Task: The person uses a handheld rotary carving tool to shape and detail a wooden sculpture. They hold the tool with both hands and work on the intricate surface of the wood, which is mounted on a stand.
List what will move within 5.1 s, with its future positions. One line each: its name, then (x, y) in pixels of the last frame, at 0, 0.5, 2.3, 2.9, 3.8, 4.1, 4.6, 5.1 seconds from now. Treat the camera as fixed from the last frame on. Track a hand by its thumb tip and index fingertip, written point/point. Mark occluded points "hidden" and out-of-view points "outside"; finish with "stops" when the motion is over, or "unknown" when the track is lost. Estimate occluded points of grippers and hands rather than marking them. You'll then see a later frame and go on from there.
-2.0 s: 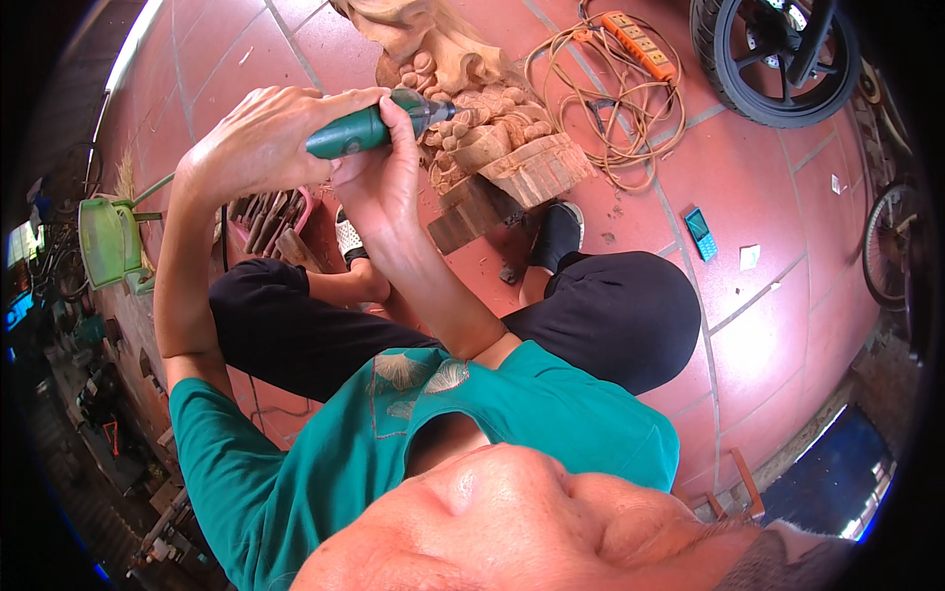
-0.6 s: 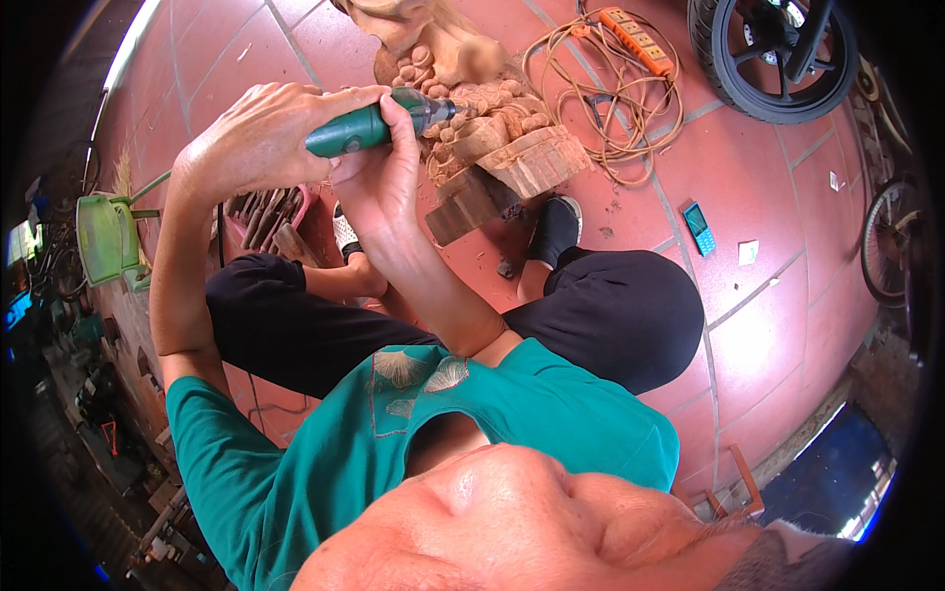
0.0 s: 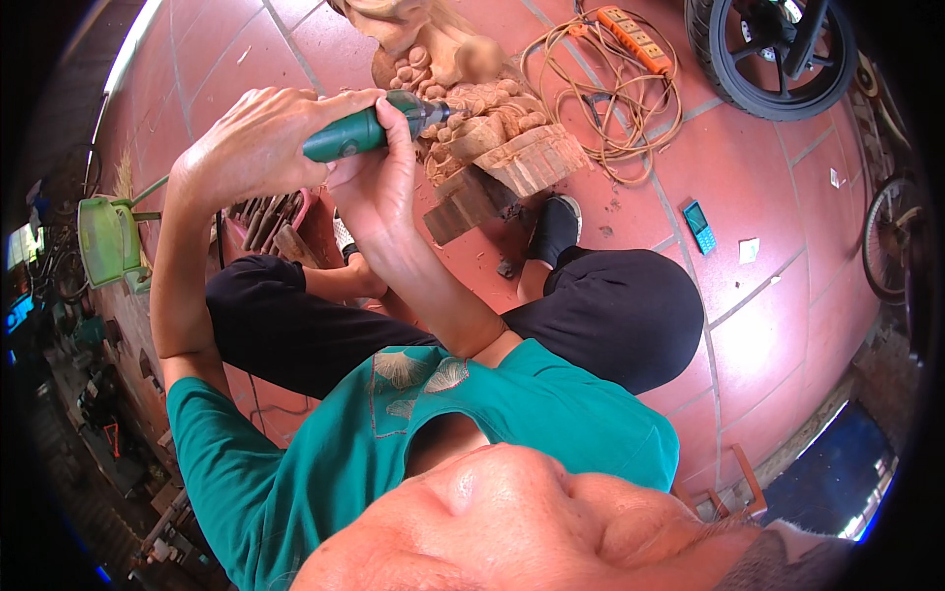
green rotary carving tool: (372, 129) (370, 127) (384, 110) (389, 106) (390, 112) (379, 117) (340, 134) (323, 170)
left hand: (311, 161)/(368, 93) (310, 159)/(367, 91) (317, 141)/(380, 79) (326, 136)/(385, 75) (327, 147)/(384, 81) (322, 157)/(375, 84) (287, 187)/(322, 99) (283, 230)/(301, 141)
right hand: (389, 99)/(364, 91) (386, 98)/(361, 91) (396, 86)/(376, 78) (404, 81)/(381, 75) (405, 86)/(383, 78) (392, 92)/(369, 82) (327, 120)/(322, 107) (296, 167)/(300, 150)

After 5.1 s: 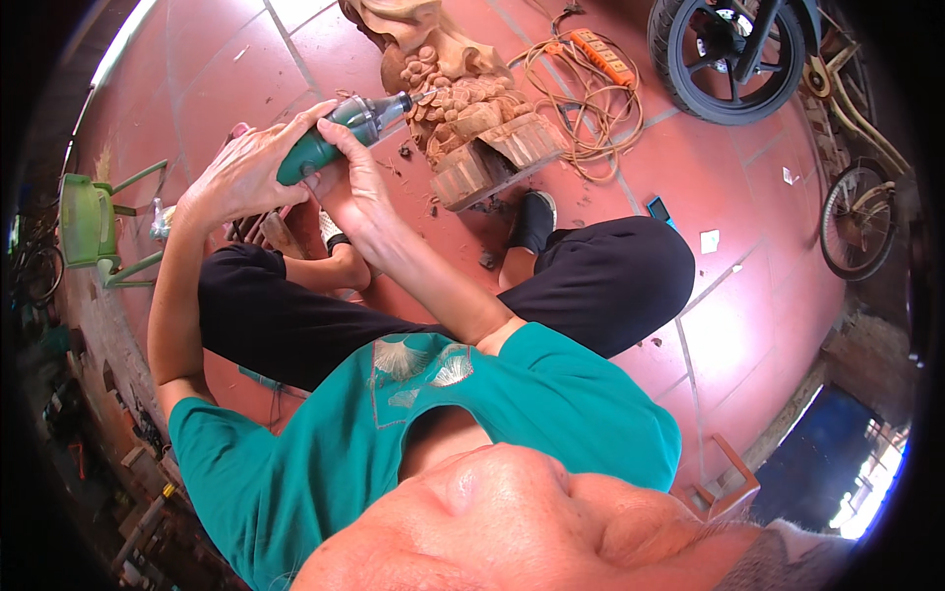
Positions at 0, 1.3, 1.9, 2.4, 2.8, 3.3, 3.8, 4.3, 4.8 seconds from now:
green rotary carving tool: (344, 131) (388, 102) (397, 100) (393, 104) (387, 110) (378, 116) (373, 116) (389, 109) (403, 102)
left hand: (296, 184)/(330, 101) (331, 123)/(388, 73) (353, 116)/(403, 71) (349, 117)/(399, 77) (335, 125)/(392, 83) (324, 129)/(384, 87) (330, 128)/(378, 87) (344, 120)/(400, 76) (345, 117)/(409, 74)
right hand: (322, 123)/(321, 114) (382, 102)/(381, 74) (394, 99)/(395, 71) (393, 100)/(386, 73) (386, 109)/(383, 80) (377, 113)/(374, 87) (373, 113)/(365, 88) (388, 106)/(382, 80) (406, 96)/(392, 70)

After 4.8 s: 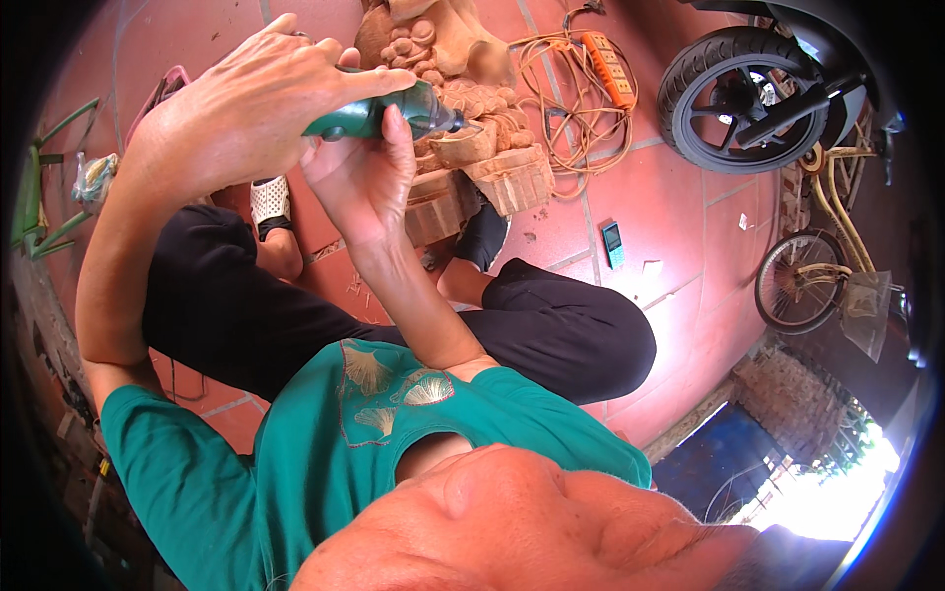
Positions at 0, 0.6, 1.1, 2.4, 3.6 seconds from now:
green rotary carving tool: (384, 114) (395, 110) (362, 125) (376, 159) (398, 158)
left hand: (301, 121)/(400, 74) (316, 110)/(417, 69) (280, 133)/(377, 80) (283, 183)/(391, 113) (302, 163)/(419, 114)
right hand: (391, 112)/(378, 60) (409, 105)/(387, 51) (368, 122)/(344, 65) (382, 155)/(377, 103) (416, 153)/(384, 97)

